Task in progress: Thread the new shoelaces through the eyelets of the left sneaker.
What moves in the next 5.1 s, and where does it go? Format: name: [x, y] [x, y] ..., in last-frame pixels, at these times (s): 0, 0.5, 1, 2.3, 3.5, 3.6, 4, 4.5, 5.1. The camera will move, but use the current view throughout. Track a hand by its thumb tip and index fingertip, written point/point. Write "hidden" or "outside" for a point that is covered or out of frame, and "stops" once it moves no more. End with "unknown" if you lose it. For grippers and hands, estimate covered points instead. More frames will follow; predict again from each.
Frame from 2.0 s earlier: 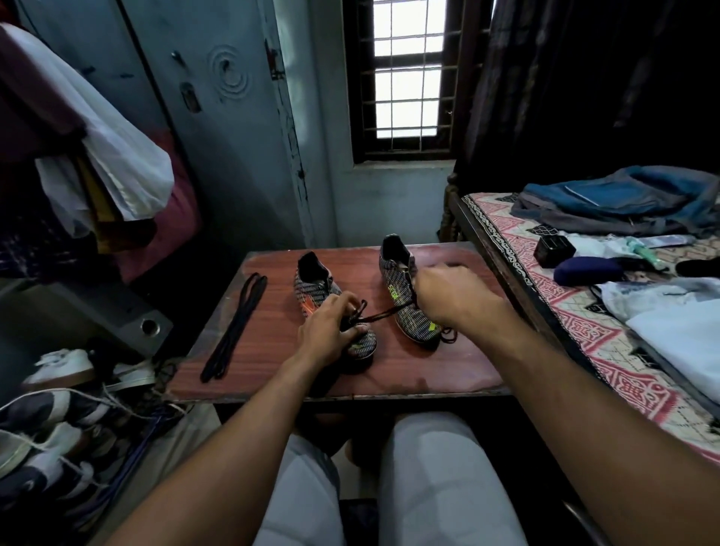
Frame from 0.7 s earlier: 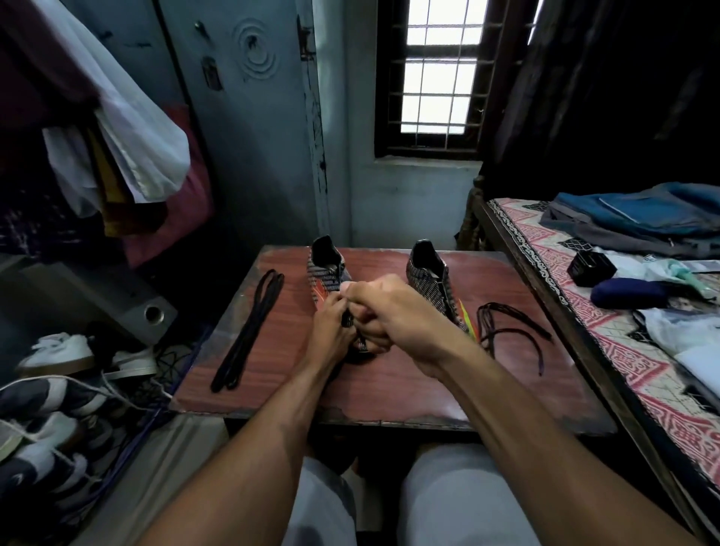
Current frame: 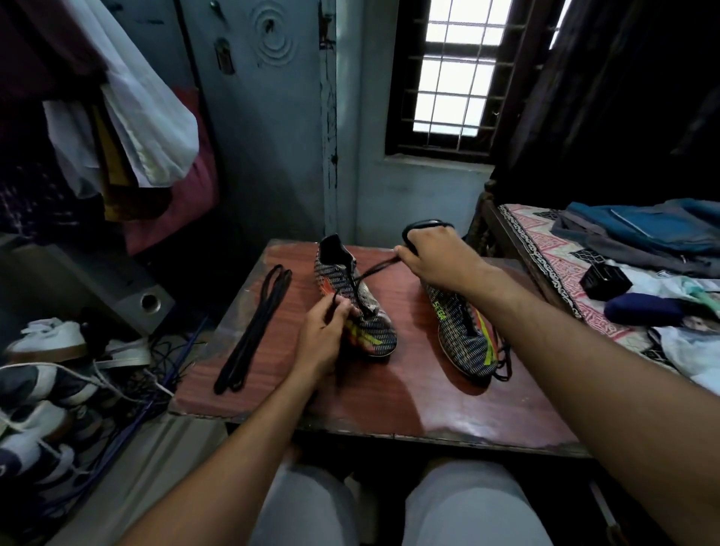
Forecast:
black-and-white patterned sneaker with orange side: [352, 299] [336, 321] [336, 321] [336, 321] [345, 322] [346, 322] [347, 324] [347, 318] [339, 325]
black shoelace: [377, 268] [376, 299] [380, 329] [343, 275] [383, 335] [385, 337] [384, 341] [381, 345] [373, 358]
left hand: [349, 302]/[352, 316] [329, 317]/[331, 328] [334, 309]/[338, 311] [253, 279]/[270, 298] [335, 326]/[342, 321] [343, 331]/[350, 320] [351, 341]/[352, 323] [357, 340]/[359, 324] [335, 326]/[331, 333]
right hand: [394, 243]/[417, 254] [405, 246]/[402, 264] [376, 292]/[379, 274] [417, 270]/[417, 285] [363, 324]/[369, 323] [364, 324]/[369, 325] [361, 327]/[368, 328] [355, 331]/[363, 332] [364, 338]/[367, 332]

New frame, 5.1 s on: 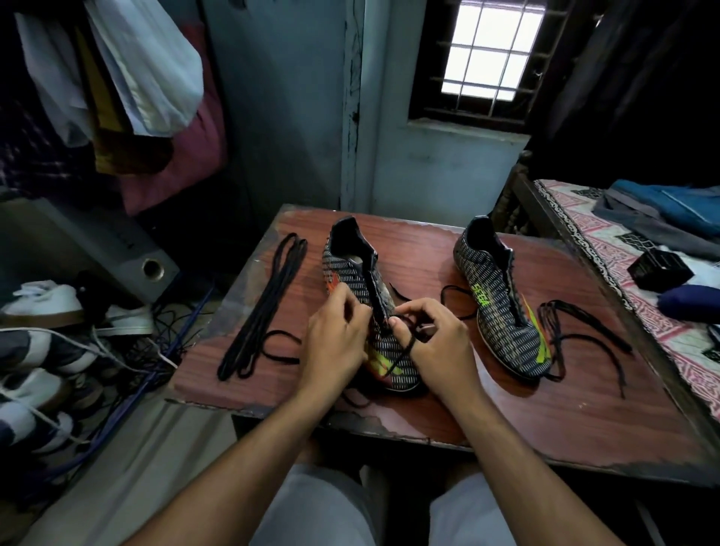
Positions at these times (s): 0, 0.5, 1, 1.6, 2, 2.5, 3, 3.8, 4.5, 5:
black shoelace: [405, 347] [374, 339] [382, 348] [374, 349] [371, 345] [363, 342] [368, 341] [362, 339] [342, 335] [344, 328]
left hand: [361, 306]/[357, 314] [336, 291]/[339, 298] [361, 320]/[371, 282] [362, 312]/[356, 295] [357, 316]/[347, 300] [358, 322]/[356, 291] [360, 316]/[359, 305] [354, 315]/[357, 310] [262, 271]/[271, 274] [308, 278]/[305, 287]
right hand: [393, 322]/[398, 315] [410, 315]/[400, 300] [388, 291]/[376, 288] [378, 304]/[374, 302] [370, 307]/[365, 303] [367, 311]/[363, 312] [374, 311]/[378, 297] [382, 326]/[380, 296] [382, 339]/[372, 300] [382, 338]/[373, 302]

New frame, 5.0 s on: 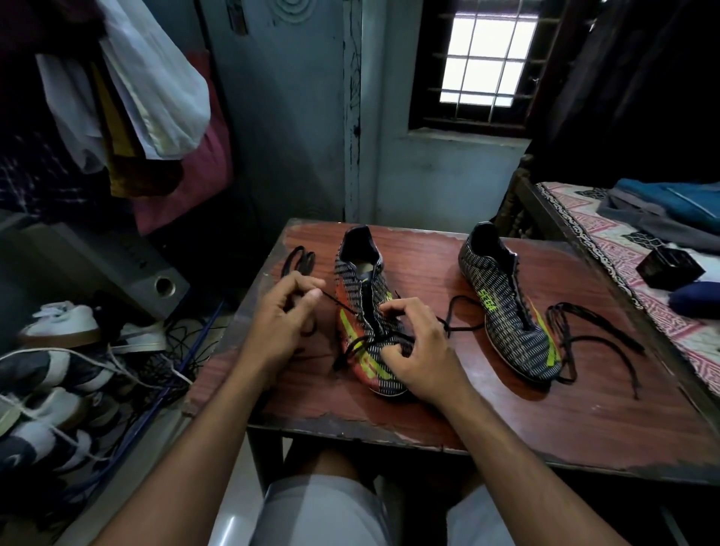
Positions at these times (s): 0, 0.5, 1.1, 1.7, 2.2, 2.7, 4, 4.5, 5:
black shoelace: [353, 338] [373, 337] [370, 328] [358, 327] [359, 326] [358, 328] [381, 325] [389, 327] [385, 330]
left hand: [317, 290]/[314, 299] [351, 321]/[321, 290] [331, 301]/[332, 315] [295, 293]/[307, 296] [345, 313]/[348, 308] [350, 312]/[349, 309] [381, 326]/[376, 312] [388, 322]/[384, 320] [378, 312]/[364, 331]
right hand: [391, 347]/[381, 311] [391, 344]/[377, 321] [406, 324]/[389, 316] [382, 332]/[380, 319] [372, 330]/[365, 324] [373, 321]/[378, 318] [387, 326]/[394, 325] [397, 323]/[399, 318] [393, 330]/[393, 324]

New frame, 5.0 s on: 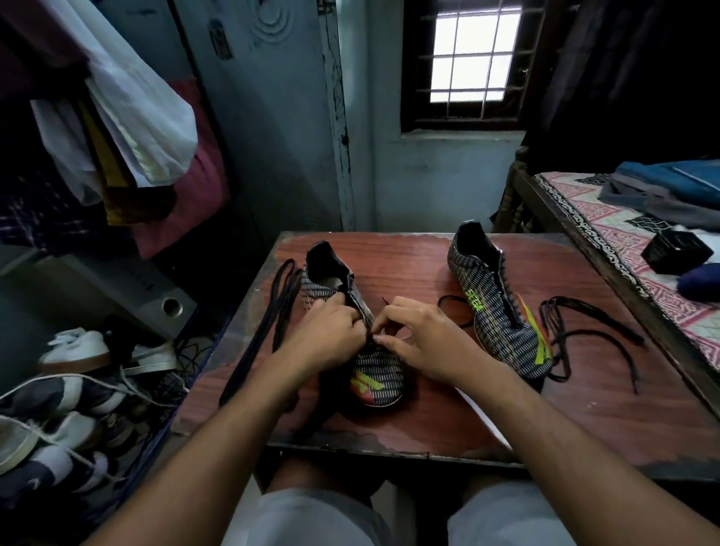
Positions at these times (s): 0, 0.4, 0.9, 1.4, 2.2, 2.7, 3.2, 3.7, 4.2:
black shoelace: [370, 338] [359, 338] [324, 332] [330, 329] [397, 332] [349, 309] [302, 247] [291, 241] [318, 286]
left hand: [362, 320]/[350, 339] [350, 315]/[353, 319] [307, 328]/[308, 336] [311, 331]/[310, 344] [321, 329]/[303, 312] [356, 353]/[356, 333] [354, 350]/[351, 330] [322, 341]/[330, 326] [257, 203]/[243, 164]
right hand: [377, 338]/[376, 332] [377, 339]/[376, 340] [376, 339]/[383, 348] [379, 333]/[392, 349] [359, 262]/[375, 292] [327, 231]/[317, 254] [260, 154]/[255, 175] [198, 133]/[210, 160] [233, 172]/[249, 194]

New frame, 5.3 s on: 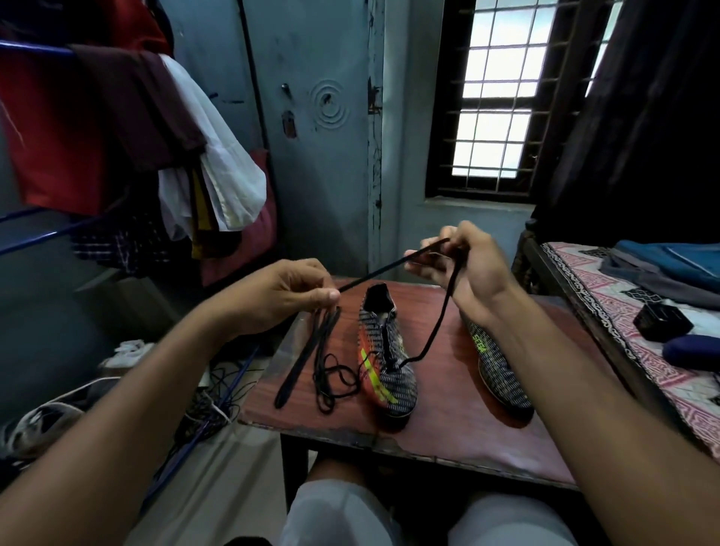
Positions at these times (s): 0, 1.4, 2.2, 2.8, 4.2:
black shoelace: [422, 281] [403, 362] [382, 396] [367, 399] [368, 407]
left hand: [337, 294]/[332, 311] [365, 374]/[371, 368] [359, 366]/[366, 358] [358, 366]/[360, 358] [358, 366]/[354, 352]
right hand: [443, 242]/[446, 245] [412, 355]/[422, 358] [384, 361]/[379, 358] [376, 361]/[371, 358] [368, 361]/[368, 363]

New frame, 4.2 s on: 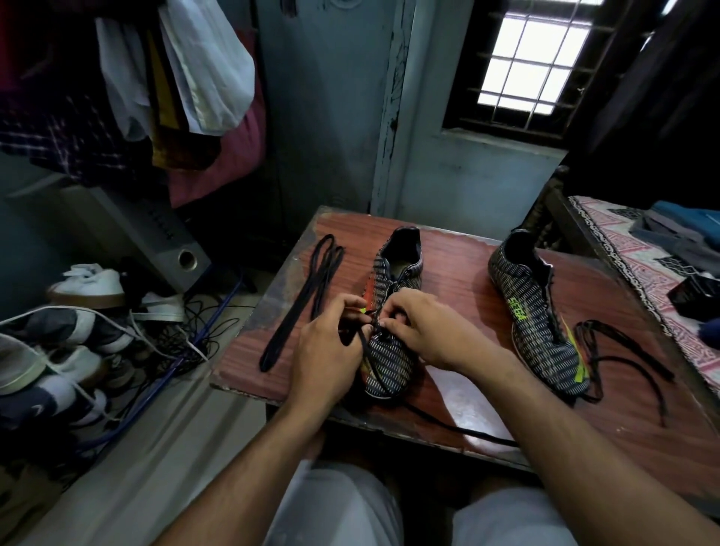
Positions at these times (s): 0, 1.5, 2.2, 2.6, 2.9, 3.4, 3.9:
black shoelace: [380, 377] [430, 315] [421, 318] [415, 327] [418, 327] [407, 327] [390, 325]
left hand: [371, 326]/[367, 308] [373, 328]/[370, 315] [375, 330]/[384, 316] [375, 336]/[391, 314] [394, 328]/[401, 323] [369, 323]/[379, 314] [367, 325]/[375, 313]
right hand: [383, 320]/[383, 322] [483, 240]/[494, 264] [469, 303]/[468, 310] [414, 320]/[430, 295] [404, 329]/[404, 315] [400, 327]/[402, 316] [406, 319]/[406, 324]

